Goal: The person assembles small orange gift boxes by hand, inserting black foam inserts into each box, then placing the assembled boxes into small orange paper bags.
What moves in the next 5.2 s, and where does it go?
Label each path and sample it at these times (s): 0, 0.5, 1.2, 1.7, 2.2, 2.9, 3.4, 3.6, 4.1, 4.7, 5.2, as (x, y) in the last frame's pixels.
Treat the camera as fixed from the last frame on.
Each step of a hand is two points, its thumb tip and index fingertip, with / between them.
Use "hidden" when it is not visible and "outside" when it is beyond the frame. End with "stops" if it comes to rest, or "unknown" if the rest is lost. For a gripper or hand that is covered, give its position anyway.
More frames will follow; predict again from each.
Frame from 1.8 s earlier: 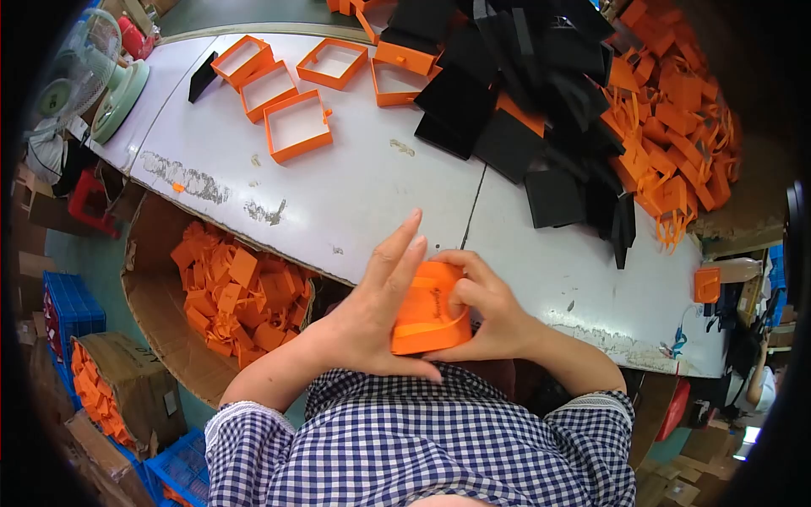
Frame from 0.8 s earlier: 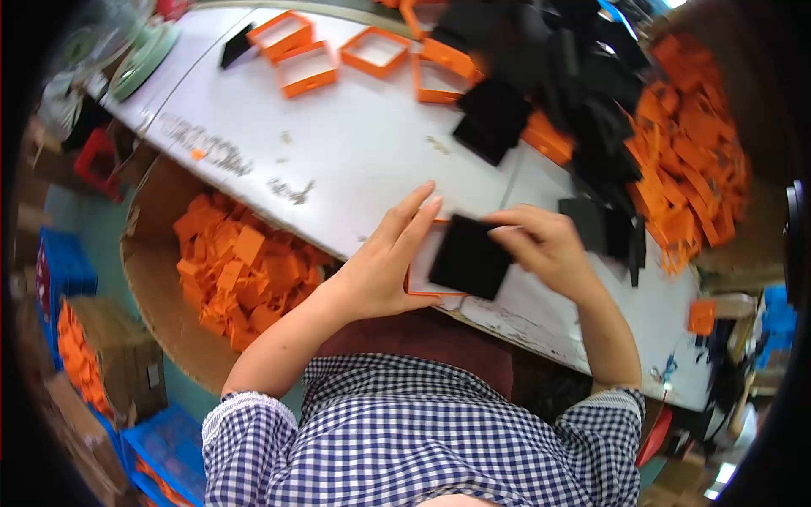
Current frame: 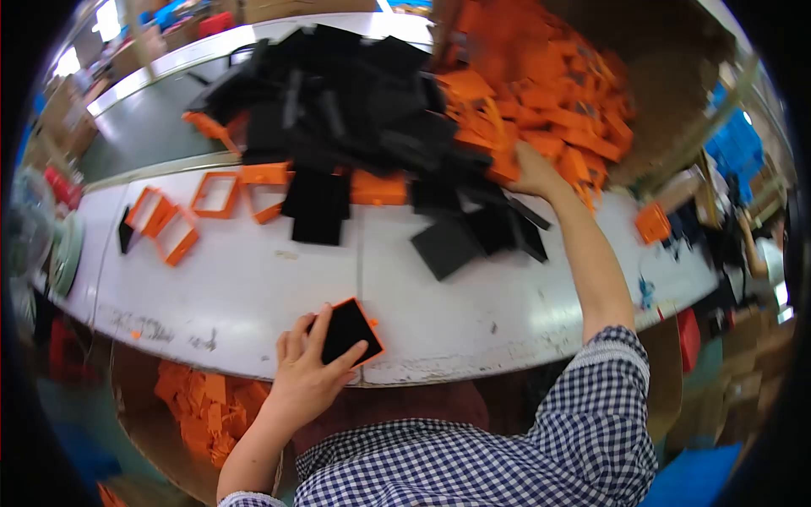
orange box tray: (345, 335) (312, 349) (278, 360) (278, 358) (300, 387) hidden hidden hidden hidden hidden hidden
orange box tray: (147, 209) (147, 209) (147, 209) (147, 209) (147, 209) (147, 209) (153, 206) (191, 212) (349, 340) (347, 335) (327, 355)
black foam insert: (345, 333) (308, 350) (278, 361) (278, 358) (287, 391) hidden hidden hidden hidden hidden hidden
black foam insert: (316, 195) (316, 195) (316, 195) (316, 195) (316, 195) (316, 195) (333, 241) (332, 278) (350, 341) (347, 333) (327, 355)
orange bag sleeve with handles: (499, 155) (423, 299) (394, 341) (395, 325) (391, 337) (198, 405) hidden hidden hidden hidden hidden
orange bag sleeve with handles: hidden hidden hidden hidden hidden hidden hidden hidden (536, 176) (540, 171) (457, 292)
left hand: (346, 374)/(360, 347) (331, 389)/(329, 337) (300, 385)/(274, 343) (300, 378)/(273, 339) (339, 424)/(295, 342) (217, 434)/(150, 346) (173, 222)/(144, 199) (204, 237)/(169, 190) (353, 373)/(329, 314) (352, 367)/(367, 340) (326, 390)/(320, 329)
right hand: (504, 182)/(510, 157) (427, 338)/(440, 278) (390, 350)/(384, 320) (401, 330)/(402, 318) (416, 372)/(422, 327) (328, 294)/(327, 236) (347, 284)/(351, 231) (357, 322)/(347, 262) (373, 377)/(351, 332) (526, 177)/(559, 167) (487, 233)/(444, 276)

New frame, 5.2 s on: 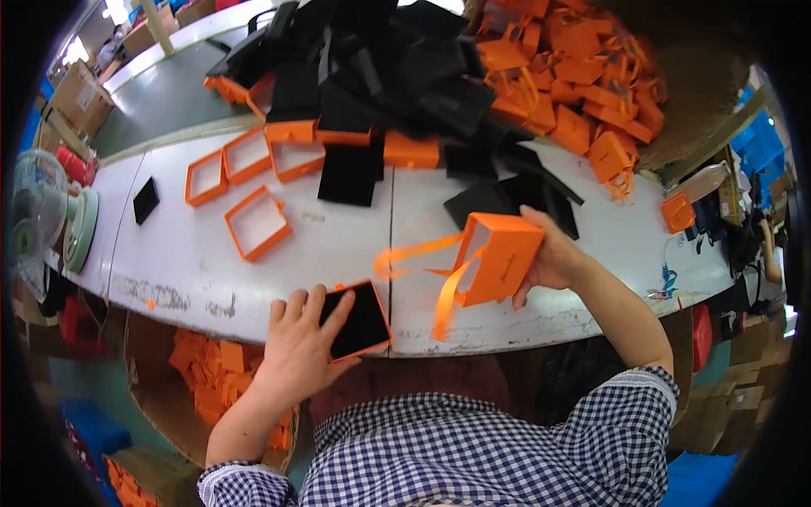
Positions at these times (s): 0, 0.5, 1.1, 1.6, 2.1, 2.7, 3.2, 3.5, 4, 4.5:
orange box tray: (354, 322) (313, 328) (317, 321) (345, 341) hidden hidden hidden hidden hidden hidden
orange box tray: (257, 223) (257, 223) (257, 223) (257, 223) (257, 223) (368, 297) (383, 306) (384, 304) (376, 306) (345, 310)
black foam insert: (354, 322) (317, 327) (318, 321) (345, 341) hidden hidden hidden hidden hidden hidden
black foam insert: (474, 207) (474, 207) (474, 207) (474, 207) (474, 207) (399, 268) (387, 303) (388, 301) (373, 307) (341, 310)
orange bag sleeve with handles: (497, 259) (423, 291) (437, 283) (402, 328) (233, 372) hidden hidden hidden hidden hidden
orange bag sleeve with handles: (610, 156) (610, 156) (610, 156) (610, 156) (610, 156) (610, 156) (610, 156) (610, 155) (527, 257) (459, 304)
left hand: (350, 360)/(347, 294) (327, 382)/(282, 288) (328, 366)/(299, 310) (361, 386)/(343, 302) (273, 413)/(193, 316) (357, 337)/(322, 252) (379, 335)/(370, 282) (394, 335)/(412, 302) (373, 349)/(364, 282) (342, 343)/(318, 295)
right hand: (526, 201)/(479, 244) (422, 262)/(434, 235) (465, 316)/(479, 293) (449, 366)/(459, 324) (438, 285)/(442, 214) (415, 251)/(410, 238) (492, 226)/(508, 195) (611, 165)/(639, 149) (538, 253)/(508, 226) (454, 349)/(458, 254)

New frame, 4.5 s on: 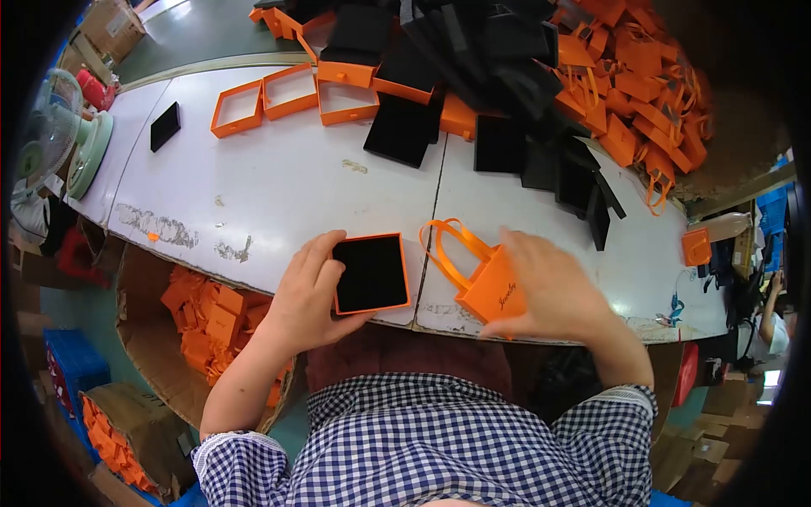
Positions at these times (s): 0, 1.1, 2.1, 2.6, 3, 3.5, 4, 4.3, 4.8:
orange box tray: (370, 273) (359, 259) (414, 304) hidden hidden hidden hidden hidden hidden
orange box tray: (237, 109) (237, 109) (237, 109) (237, 109) (237, 109) (334, 246) (425, 259) stops
black foam insert: (370, 273) (359, 260) (412, 306) hidden hidden hidden hidden hidden hidden
black foam insert: (501, 144) (501, 144) (501, 144) (501, 144) (491, 147) (460, 198) (423, 258) stops
orange bag sleeve with handles: (497, 288) (491, 282) (493, 298) (327, 330) hidden hidden hidden hidden hidden
left hand: (364, 308)/(350, 253) (363, 316)/(310, 196) (401, 350)/(400, 232) (336, 396)/(299, 260) (256, 152)/(220, 109) (316, 289)/(293, 208) (409, 319)/(440, 270) (412, 299)/(438, 274) (416, 302)/(435, 271)
right hand: (486, 334)/(507, 236) (489, 299)/(511, 261) (508, 344)/(532, 305) (445, 320)/(444, 258) (499, 195)/(501, 157) (480, 249)/(469, 192) (451, 327)/(454, 270) (592, 106)/(609, 89) (568, 56)/(588, 61)

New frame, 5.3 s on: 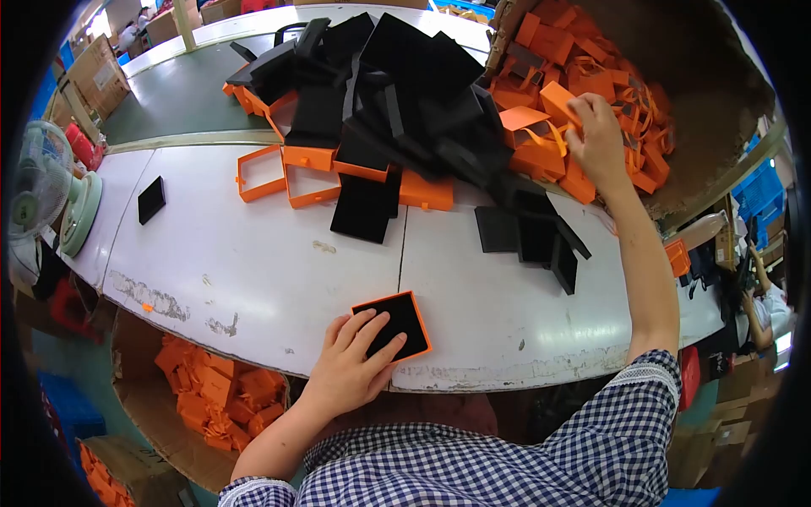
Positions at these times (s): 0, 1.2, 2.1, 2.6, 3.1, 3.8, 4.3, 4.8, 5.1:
orange box tray: (392, 328) (342, 341) (388, 388) hidden hidden hidden hidden hidden hidden
orange box tray: (261, 172) (261, 172) (261, 172) (261, 172) (261, 172) (355, 340) (384, 332) (349, 329) (352, 324)
black foam insert: (392, 328) (342, 342) (384, 393) hidden hidden hidden hidden hidden hidden
black foam insert: (362, 209) (362, 209) (362, 209) (362, 209) (362, 209) (361, 338) (385, 331) (349, 330) (352, 325)
orange bag sleeve with handles: (563, 105) (486, 320) (464, 355) (390, 391) hidden hidden hidden hidden hidden
orange bag sleeve with handles: hidden (516, 194) (516, 194) (516, 194) (516, 194) (516, 194) (518, 192) (512, 335) (470, 342)
left hand: (390, 364)/(402, 337) (343, 370)/(341, 340) (384, 426)/(382, 350) (405, 446)/(366, 345) (270, 245)/(246, 185) (354, 371)/(331, 294) (378, 371)/(396, 351) (345, 366)/(342, 355) (349, 363)/(340, 312)
right hand: (570, 124)/(572, 102) (472, 303)/(493, 280) (480, 399)/(490, 350) (410, 433)/(408, 381) (439, 305)/(437, 278) (371, 367)/(357, 324) (514, 226)/(531, 180) (486, 303)/(505, 310) (464, 300)/(509, 300)

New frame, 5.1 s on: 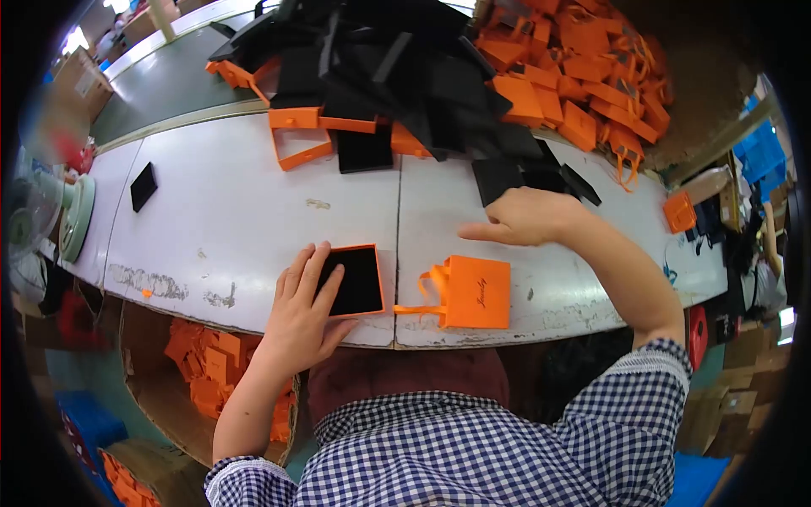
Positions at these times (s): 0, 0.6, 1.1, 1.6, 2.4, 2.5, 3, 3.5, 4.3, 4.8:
orange box tray: (350, 281) (304, 299) (317, 297) (364, 327) hidden hidden hidden hidden hidden hidden
orange box tray: (303, 147) (303, 147) (303, 147) (303, 147) (303, 147) (303, 147) (367, 305) (398, 322) (396, 297) (363, 293)
black foam insert: (350, 281) (313, 296) (318, 298) (368, 327) hidden hidden hidden hidden hidden hidden
black foam insert: (497, 180) (497, 180) (497, 180) (497, 180) (497, 178) (495, 175) (443, 267) (402, 317) (396, 296) (362, 293)
orange bag sleeve with handles: (475, 293) (471, 305) (477, 286) (464, 306) hidden hidden hidden hidden hidden hidden
orange bag sleeve with handles: (518, 100) (518, 100) (518, 100) (518, 100) (518, 100) (518, 100) (518, 100) (518, 100) (518, 100) (555, 76)
left hand: (350, 323)/(336, 269) (328, 326)/(297, 274) (341, 350)/(292, 266) (377, 375)/(357, 271) (276, 266)/(248, 187) (295, 202)/(281, 147) (364, 352)/(329, 316) (404, 356)/(379, 274) (406, 338)/(424, 307) (372, 331)/(373, 296)
right hand: (466, 247)/(514, 248) (431, 266)/(433, 261) (496, 326)/(513, 286) (487, 347)/(505, 303) (517, 200)/(508, 179) (513, 197)/(506, 182) (457, 230)/(451, 215) (405, 299)/(408, 287) (531, 133)/(548, 100) (553, 75)/(562, 80)

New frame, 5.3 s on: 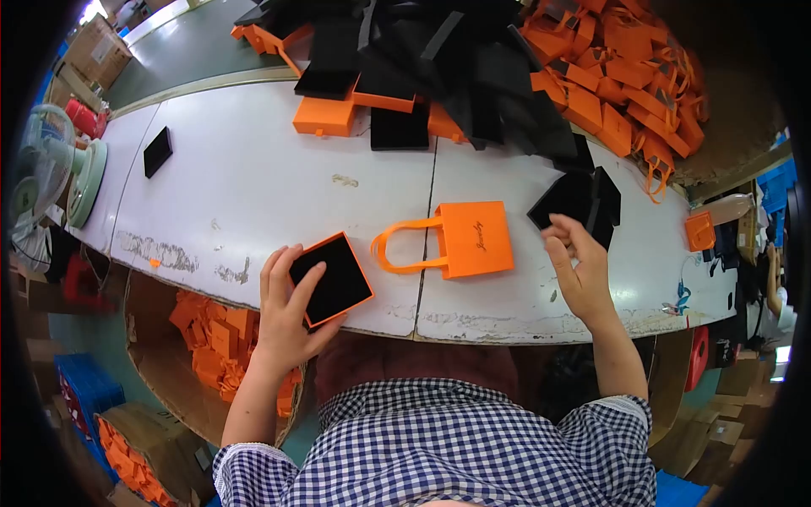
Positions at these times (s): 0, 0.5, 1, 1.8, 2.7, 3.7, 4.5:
orange box tray: (329, 279) (301, 292) (342, 343) hidden hidden hidden hidden
orange box tray: (324, 117) (324, 117) (324, 117) (324, 117) (370, 245) (431, 281) (437, 271)
black foam insert: (329, 279) (324, 280) (351, 334) hidden hidden hidden hidden
black foam insert: (561, 202) (561, 202) (561, 202) (561, 202) (482, 269) (425, 281) (438, 270)
orange bag sleeve with handles: (474, 238) (467, 236) (461, 272) (243, 335) hidden hidden hidden
orange bag sleeve with handles: hidden hidden hidden hidden hidden (676, 155) (618, 135)
left hand: (335, 311)/(323, 266) (338, 308)/(312, 258) (371, 374)/(336, 276) (273, 388)/(207, 275) (326, 205)/(352, 238) (406, 314)/(437, 282) (419, 309)/(445, 281)
right hand: (540, 240)/(539, 221) (445, 201)/(447, 204) (482, 325)/(507, 275) (544, 281)/(581, 203) (488, 308)/(482, 253) (532, 219)/(548, 172) (615, 126)/(626, 84)

